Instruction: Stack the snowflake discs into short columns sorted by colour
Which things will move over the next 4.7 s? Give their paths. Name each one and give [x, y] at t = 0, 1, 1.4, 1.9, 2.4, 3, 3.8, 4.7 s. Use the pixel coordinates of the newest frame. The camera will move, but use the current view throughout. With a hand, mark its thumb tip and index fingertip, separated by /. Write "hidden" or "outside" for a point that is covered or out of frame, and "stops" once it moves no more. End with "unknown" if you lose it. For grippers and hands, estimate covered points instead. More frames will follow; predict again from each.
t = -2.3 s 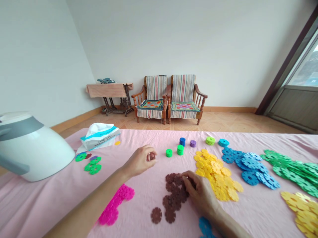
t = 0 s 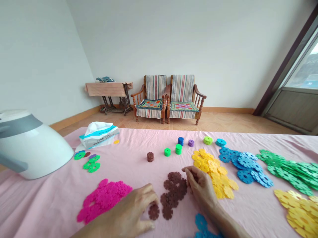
brown snowflake disc: [154, 212] [150, 154] stops
brown snowflake disc: hidden hidden hidden hidden hidden hidden [157, 181] [167, 184]
left hand: [151, 228]/[160, 217] [148, 157]/[152, 153] [148, 157]/[152, 152] [152, 167]/[157, 163] [151, 208]/[159, 189] [154, 209]/[158, 204] [149, 202]/[156, 188] [162, 189]/[168, 186]
right hand: [185, 170]/[182, 173] [183, 171]/[180, 173] [183, 172]/[180, 174] [185, 172]/[182, 173] [181, 187]/[169, 178] [176, 189]/[167, 186] [173, 184]/[166, 178] [180, 172]/[177, 172]

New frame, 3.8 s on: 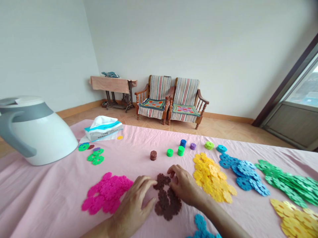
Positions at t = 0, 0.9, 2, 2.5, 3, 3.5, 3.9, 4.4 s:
brown snowflake disc: [161, 178] [170, 183] hidden [163, 164] stops
brown snowflake disc: hidden hidden hidden hidden hidden [154, 186] [155, 189] [168, 163]
left hand: [152, 197]/[159, 185] [166, 187]/[171, 184] [164, 164]/[164, 170] [155, 192]/[155, 198] [154, 198]/[154, 203] [154, 187]/[152, 195] [156, 188]/[152, 196] [155, 185]/[150, 196]
right hand: [175, 183]/[168, 177] [182, 173]/[179, 172] [181, 174]/[178, 173] [176, 191]/[171, 185] [166, 195]/[160, 192] [158, 194]/[154, 188] [157, 202]/[151, 192] [164, 167]/[164, 163]

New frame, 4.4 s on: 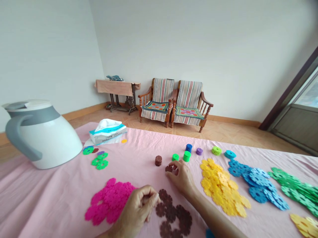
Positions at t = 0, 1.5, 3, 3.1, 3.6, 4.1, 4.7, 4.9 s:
brown snowflake disc: [174, 169] [168, 169] [168, 169] [168, 169] hidden hidden hidden hidden
brown snowflake disc: hidden [159, 195] [167, 178] [175, 171] [171, 168] stops
brown snowflake disc: hidden hidden hidden hidden hidden hidden [172, 212] [173, 199]
left hand: [162, 195]/[157, 206] [162, 193]/[157, 201] [155, 184]/[155, 195] [154, 183]/[154, 193] stops
right hand: [170, 173]/[169, 169] [164, 195]/[160, 193] [167, 184]/[165, 177] [171, 176]/[170, 171] [170, 171]/[170, 167] [183, 216]/[173, 207] [180, 222]/[172, 215] [178, 206]/[172, 200]

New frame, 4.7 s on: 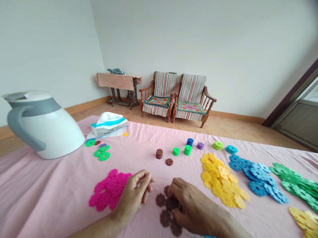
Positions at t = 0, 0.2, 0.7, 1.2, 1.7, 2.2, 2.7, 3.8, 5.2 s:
brown snowflake disc: [172, 202] [172, 190] [170, 160] [169, 161] [169, 161] [169, 161] hidden hidden hidden
brown snowflake disc: [167, 190] [167, 190] [167, 190] [167, 190] [167, 190] [173, 176] [169, 159] stops
left hand: [154, 174]/[153, 182] [153, 174]/[153, 183] [154, 175]/[154, 184] [154, 175]/[154, 184] [154, 175]/[154, 184] [154, 175]/[154, 184] [155, 175]/[155, 184] [168, 177]/[167, 159] [150, 199]/[151, 196]
right hand: [180, 211]/[171, 205] [177, 196]/[172, 190] [172, 163]/[170, 162] [173, 164]/[170, 158] [178, 192]/[166, 190] [177, 175]/[175, 176] [174, 158]/[173, 160] [179, 165]/[172, 162] [174, 166]/[175, 164]

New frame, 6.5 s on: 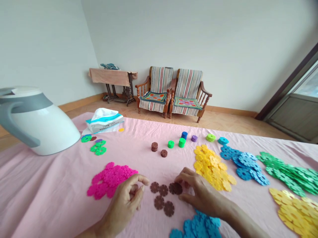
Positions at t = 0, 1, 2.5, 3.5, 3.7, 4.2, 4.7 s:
brown snowflake disc: [178, 188] [166, 152] [163, 151] hidden hidden hidden hidden
brown snowflake disc: [172, 188] [172, 188] [173, 190] [163, 151] stops
right hand: [183, 195]/[177, 189] [167, 155]/[168, 152] [181, 196]/[173, 193] [164, 152]/[165, 150] [165, 153]/[166, 149] [164, 155]/[162, 149] [164, 160]/[162, 157]

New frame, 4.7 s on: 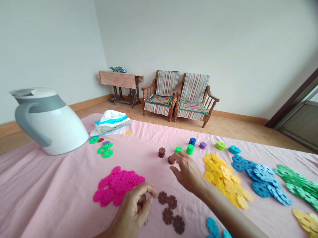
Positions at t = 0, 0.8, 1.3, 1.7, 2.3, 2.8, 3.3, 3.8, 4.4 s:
brown snowflake disc: [162, 198] [157, 193] [172, 157] stops
left hand: [154, 197]/[155, 198] [159, 194]/[156, 202] [156, 192]/[154, 199] [156, 193]/[153, 201] [168, 176]/[168, 156] [170, 174]/[170, 153] [169, 173]/[169, 152] [169, 174]/[173, 159] [170, 205]/[175, 209]
right hand: [173, 167]/[170, 163] [163, 200]/[156, 194] [171, 161]/[172, 159] [172, 159]/[174, 156] [184, 168]/[176, 165] [183, 164]/[174, 160] [184, 168]/[175, 165] [185, 168]/[176, 163] [199, 183]/[191, 179]

